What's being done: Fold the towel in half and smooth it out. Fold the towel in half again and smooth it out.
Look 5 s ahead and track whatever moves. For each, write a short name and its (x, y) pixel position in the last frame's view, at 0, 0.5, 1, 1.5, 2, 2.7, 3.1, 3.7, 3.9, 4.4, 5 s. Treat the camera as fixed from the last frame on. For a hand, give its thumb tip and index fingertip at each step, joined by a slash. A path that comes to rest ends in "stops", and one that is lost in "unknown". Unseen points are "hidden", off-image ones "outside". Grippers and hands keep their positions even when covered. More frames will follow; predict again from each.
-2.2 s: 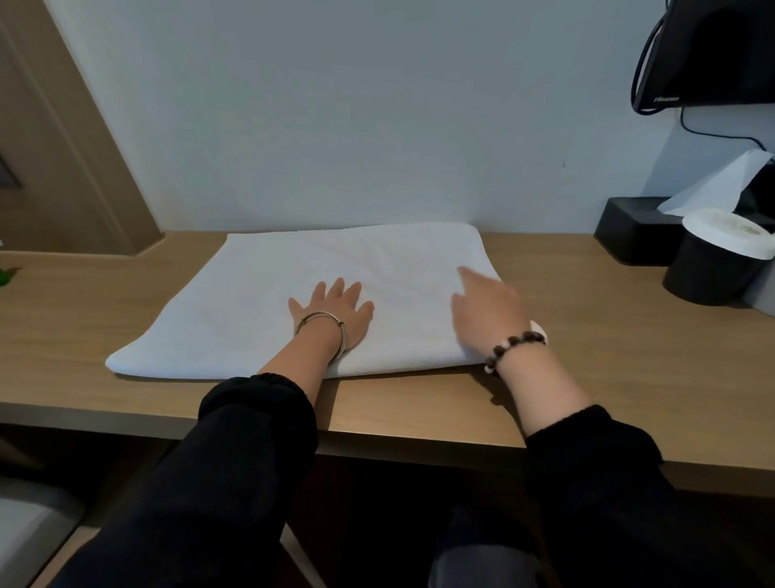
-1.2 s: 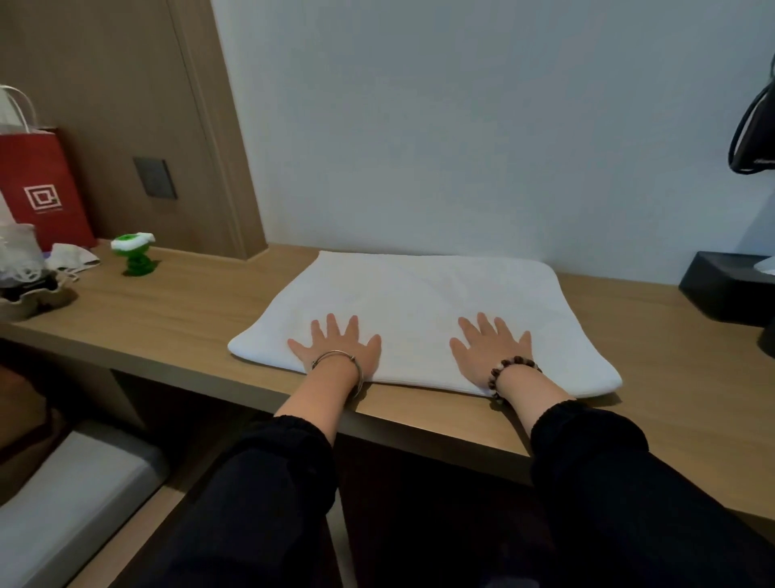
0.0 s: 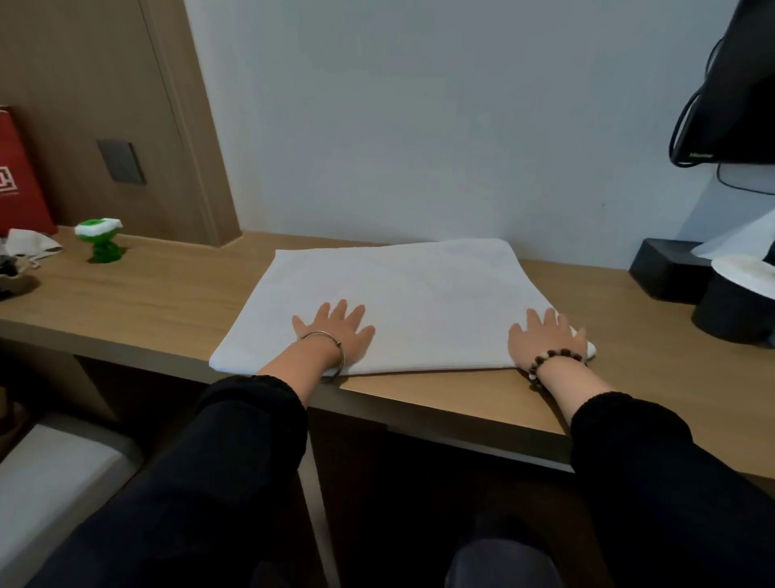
white towel: (397, 303) (399, 305) (400, 333) (400, 333) (400, 333) (400, 333) (406, 333) (435, 314) (441, 309) (379, 244) (345, 208)
left hand: (368, 325)/(360, 303) (385, 292)/(373, 289) (385, 280)/(385, 269) (344, 274)/(334, 262) (364, 280)/(359, 266) (356, 335)/(357, 312) (370, 437)/(384, 354) (345, 321)/(335, 326) (285, 293)/(296, 297) (313, 164)/(300, 138) (308, 86)/(282, 85)
right hand: (519, 324)/(531, 309) (423, 286)/(429, 291) (406, 280)/(410, 267) (460, 267)/(477, 257) (408, 273)/(413, 261) (381, 335)/(381, 312) (396, 341)/(394, 318) (391, 342)/(407, 350) (419, 291)/(428, 300) (352, 175)/(354, 180) (365, 11)/(377, 33)

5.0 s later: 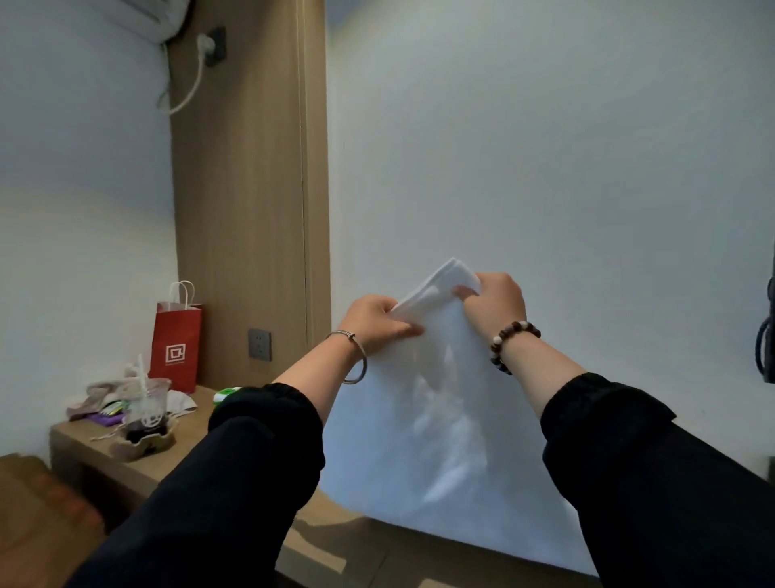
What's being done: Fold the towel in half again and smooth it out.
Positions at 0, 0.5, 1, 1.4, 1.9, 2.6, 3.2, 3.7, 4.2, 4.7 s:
white towel: (442, 424) (473, 404) (447, 425) (458, 455) (455, 525) (460, 564) (453, 538) (455, 527) (461, 531) (465, 546)
left hand: (418, 330)/(401, 332) (319, 316)/(310, 324) (303, 204)/(293, 213) (328, 285)/(331, 288) (358, 385)/(357, 378) (425, 482)/(418, 463) (378, 441)/(363, 429) (364, 421)/(366, 420) (365, 428)/(363, 424) (366, 451)/(365, 460)
right hand: (460, 288)/(470, 306) (544, 211)/(554, 232) (617, 150)/(613, 163) (561, 258)/(559, 271) (527, 376)/(526, 385) (481, 484)/(491, 466) (516, 443)/(526, 436) (518, 417)/(523, 429) (536, 423)/(527, 419) (538, 459)/(542, 459)

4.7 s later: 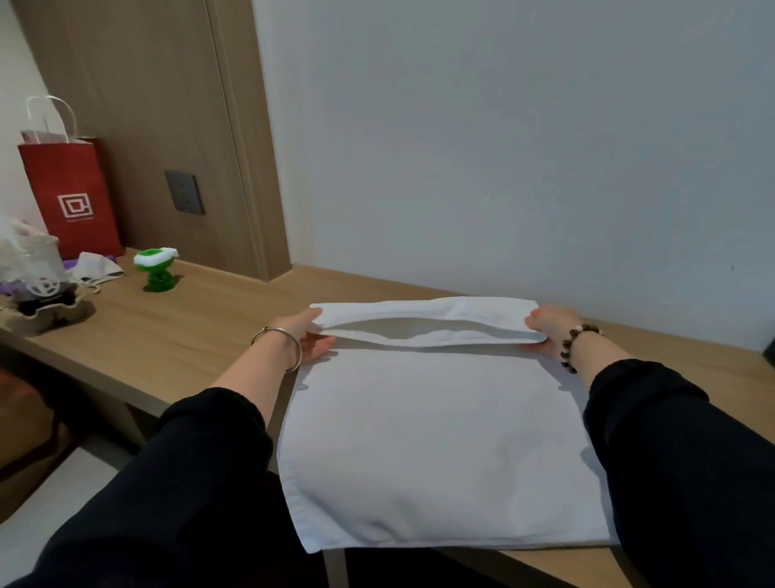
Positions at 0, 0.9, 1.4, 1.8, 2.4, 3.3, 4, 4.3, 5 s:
left hand: (323, 320)/(322, 329) (370, 336)/(369, 343) (373, 342)/(377, 347) (373, 348)/(373, 355) (376, 347)/(372, 356) (375, 349)/(374, 359) (439, 334)/(434, 311) (437, 334)/(432, 308) (381, 351)/(368, 321)
right hand: (526, 323)/(529, 322) (458, 350)/(455, 336) (483, 348)/(474, 353) (482, 350)/(476, 354) (548, 328)/(547, 344) (550, 333)/(555, 349) (560, 339)/(549, 345) (482, 312)/(477, 289) (494, 321)/(501, 298)

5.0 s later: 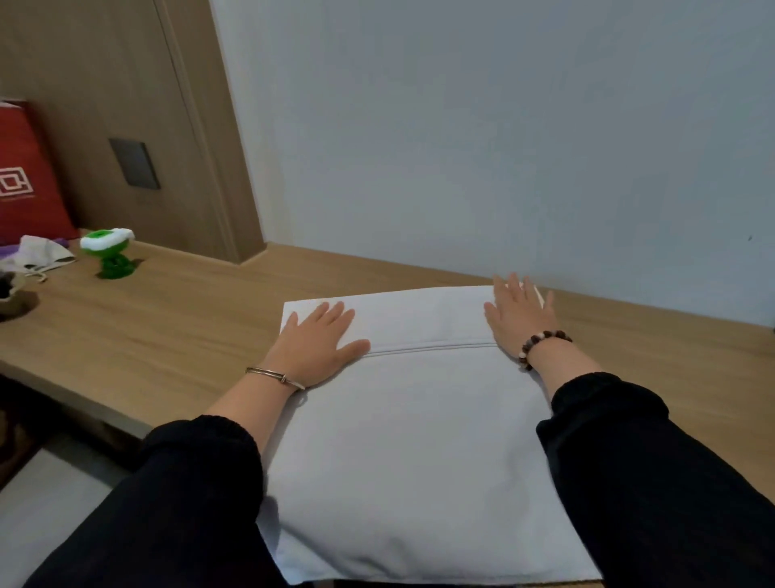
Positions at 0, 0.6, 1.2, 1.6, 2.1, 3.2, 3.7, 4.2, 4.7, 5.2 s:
white towel: (414, 418) (417, 417) (422, 419) (421, 417) (418, 423) (418, 423) (423, 426) stops
left hand: (363, 341)/(349, 306) (349, 328)/(350, 333) (356, 347)/(363, 343) (343, 351)/(347, 349) (379, 308)/(372, 317) (341, 323)/(322, 299) (343, 324)/(345, 297) stops
right hand: (488, 303)/(495, 276) (442, 350)/(437, 311) (491, 318)/(474, 315) (486, 334)/(474, 329) (472, 321)/(499, 350) (486, 309)/(503, 290) (526, 288)/(529, 304) (526, 283)/(531, 294) (508, 275)/(522, 291) (512, 276)/(516, 282)

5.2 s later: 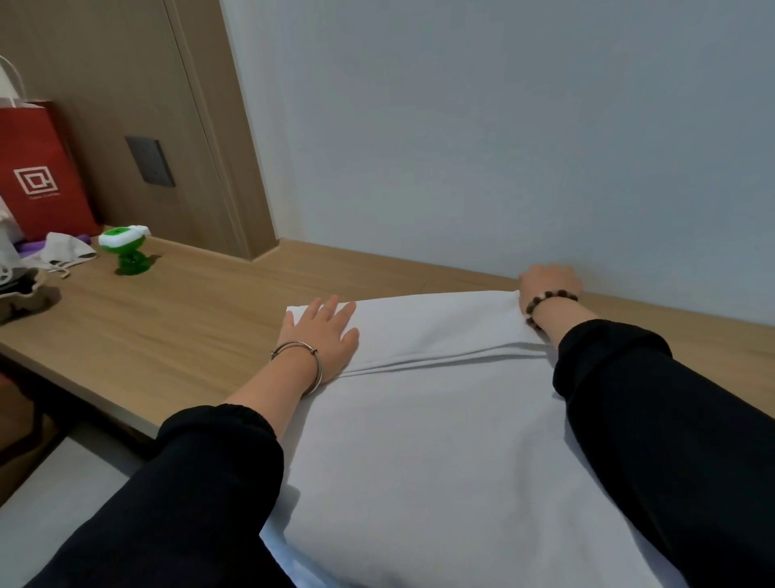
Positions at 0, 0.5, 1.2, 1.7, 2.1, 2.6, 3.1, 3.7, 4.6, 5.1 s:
white towel: (434, 430) (429, 427) (428, 418) (439, 324) (442, 359) (444, 367) (451, 367) (452, 369) (456, 342) (456, 346)
left hand: (350, 326)/(350, 300) (349, 329)/(351, 300) (333, 320)/(329, 311) (324, 256)/(330, 248) (309, 348)/(324, 339) (335, 388)/(344, 371) (332, 369)/(336, 351) (342, 421)/(348, 390) (321, 407)/(303, 334) (327, 412)/(340, 366)
right hand: (530, 275)/(534, 282) (499, 316)/(502, 294) (492, 316)/(507, 305) (536, 239)/(529, 234) (579, 365)/(556, 340) (473, 381)/(443, 347) (455, 376)/(431, 351) (463, 404)/(428, 366) (401, 364)/(385, 337) (388, 392)/(373, 361)

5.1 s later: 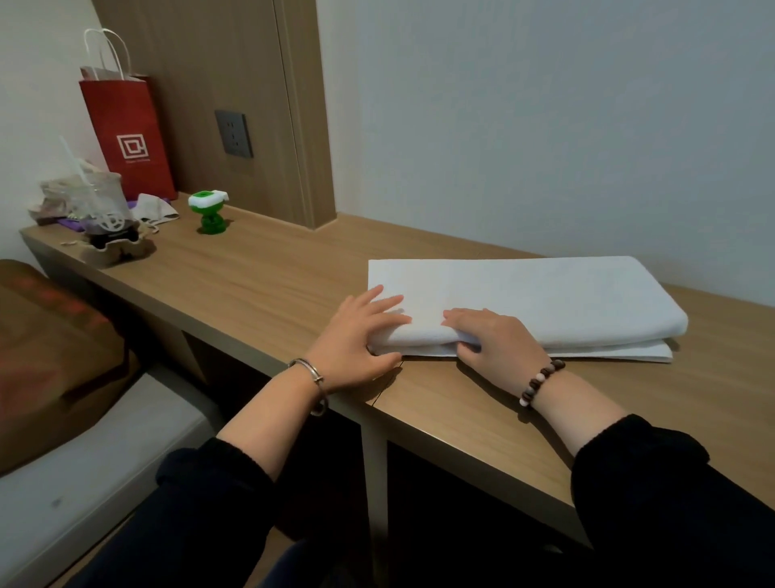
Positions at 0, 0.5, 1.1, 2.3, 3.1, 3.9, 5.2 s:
white towel: (515, 303) (511, 303) (483, 304) (482, 307) (481, 309) (452, 310) (460, 308)
left hand: (400, 349)/(412, 313) (408, 329)/(430, 305) (449, 302)/(454, 289) (494, 332)/(505, 328) (503, 358)/(500, 342) (475, 309)/(465, 310) (425, 305)/(430, 299)
right hand: (451, 339)/(438, 313) (531, 330)/(507, 306) (486, 340)/(463, 314) (603, 348)/(598, 337) (597, 346)/(588, 352) (573, 300)/(568, 312) (476, 279)/(488, 267)

